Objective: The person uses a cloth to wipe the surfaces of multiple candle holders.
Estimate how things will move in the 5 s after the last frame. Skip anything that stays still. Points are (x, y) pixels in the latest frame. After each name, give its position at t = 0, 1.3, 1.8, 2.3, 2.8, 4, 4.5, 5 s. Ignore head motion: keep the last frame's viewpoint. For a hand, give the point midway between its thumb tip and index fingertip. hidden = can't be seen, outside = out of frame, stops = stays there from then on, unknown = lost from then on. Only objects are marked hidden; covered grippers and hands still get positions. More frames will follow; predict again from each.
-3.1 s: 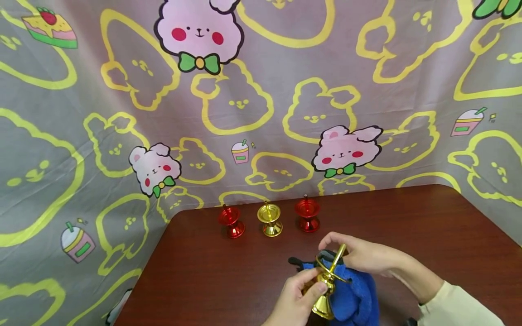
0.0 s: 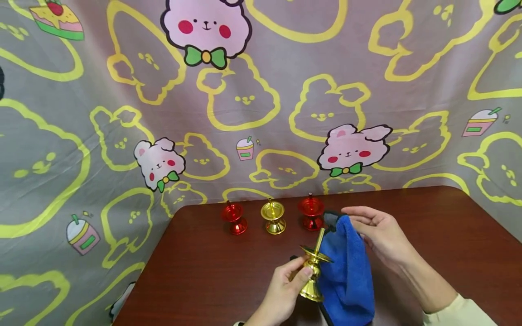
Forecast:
gold candle holder: (313, 266) (316, 267) (313, 261) (312, 248) (310, 249) (305, 249) stops
blue cloth with black trim: (346, 271) (344, 292) (340, 287) (336, 282) (335, 286) stops
left hand: (313, 263) (317, 262) (313, 256) (311, 246) (310, 248) (304, 251) (305, 249) (305, 246)
right hand: (342, 216) (321, 259) (327, 254) (330, 238) (323, 246) (309, 255) (308, 251) (309, 249)

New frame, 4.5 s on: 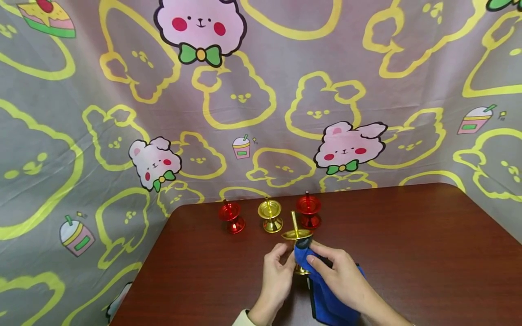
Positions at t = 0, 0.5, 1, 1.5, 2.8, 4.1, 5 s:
gold candle holder: (300, 246) (299, 245) (303, 245) (306, 243) (313, 251) (309, 244) (320, 254)
left hand: (302, 247) (301, 244) (303, 243) (303, 243) (317, 255) (307, 246) (318, 251)
right hand: (305, 249) (306, 247) (307, 249) (315, 243) (320, 236) (317, 242) (315, 241)

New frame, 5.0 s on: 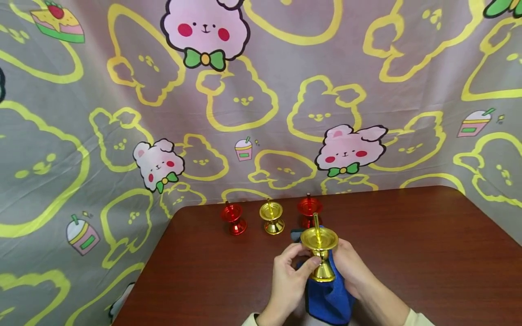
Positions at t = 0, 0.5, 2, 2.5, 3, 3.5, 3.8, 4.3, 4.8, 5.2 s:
gold candle holder: (321, 254) (314, 243) (309, 247) (320, 255) (315, 248) (306, 237) (304, 239) stops
blue cloth with black trim: (328, 290) (328, 284) (328, 283) (328, 289) (329, 285) (325, 278) stops
left hand: (319, 251) (306, 239) (312, 250) (323, 255) (311, 244) (299, 235) (308, 243) (305, 245) stops

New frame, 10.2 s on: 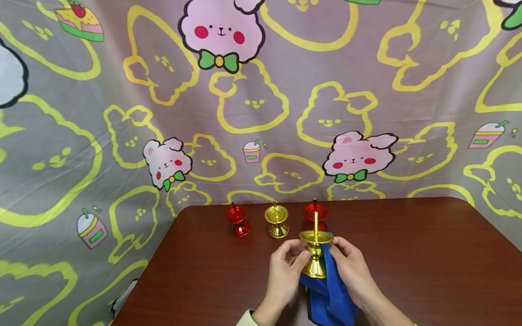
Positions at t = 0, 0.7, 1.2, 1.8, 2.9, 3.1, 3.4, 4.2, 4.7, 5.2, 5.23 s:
left hand: (309, 249) (308, 246) (311, 248) (313, 245) (314, 249) (314, 251) (316, 249) (321, 249) (316, 246) (324, 252) (324, 252)

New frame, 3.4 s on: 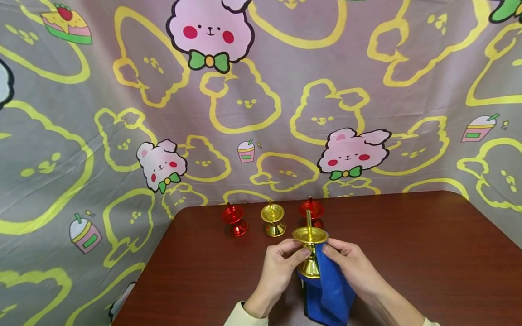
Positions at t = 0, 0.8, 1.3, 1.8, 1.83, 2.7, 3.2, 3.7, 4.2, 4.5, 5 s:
gold candle holder: (310, 249) (310, 248) (307, 245) (316, 251) (316, 250) (304, 242) (300, 241) (305, 242) (314, 242) (326, 244) (347, 236)
blue cloth with black trim: (329, 288) (327, 286) (327, 285) (330, 292) (330, 292) (333, 291) (332, 292) (342, 288) (376, 277) (396, 270) (418, 255)
left hand: (311, 248) (315, 247) (311, 244) (319, 250) (319, 250) (305, 241) (303, 242) (308, 243) (316, 242) (328, 244) (350, 238)
right hand: (316, 245) (321, 243) (319, 247) (323, 242) (323, 242) (324, 263) (325, 294) (343, 292) (378, 279) (398, 270) (420, 252)

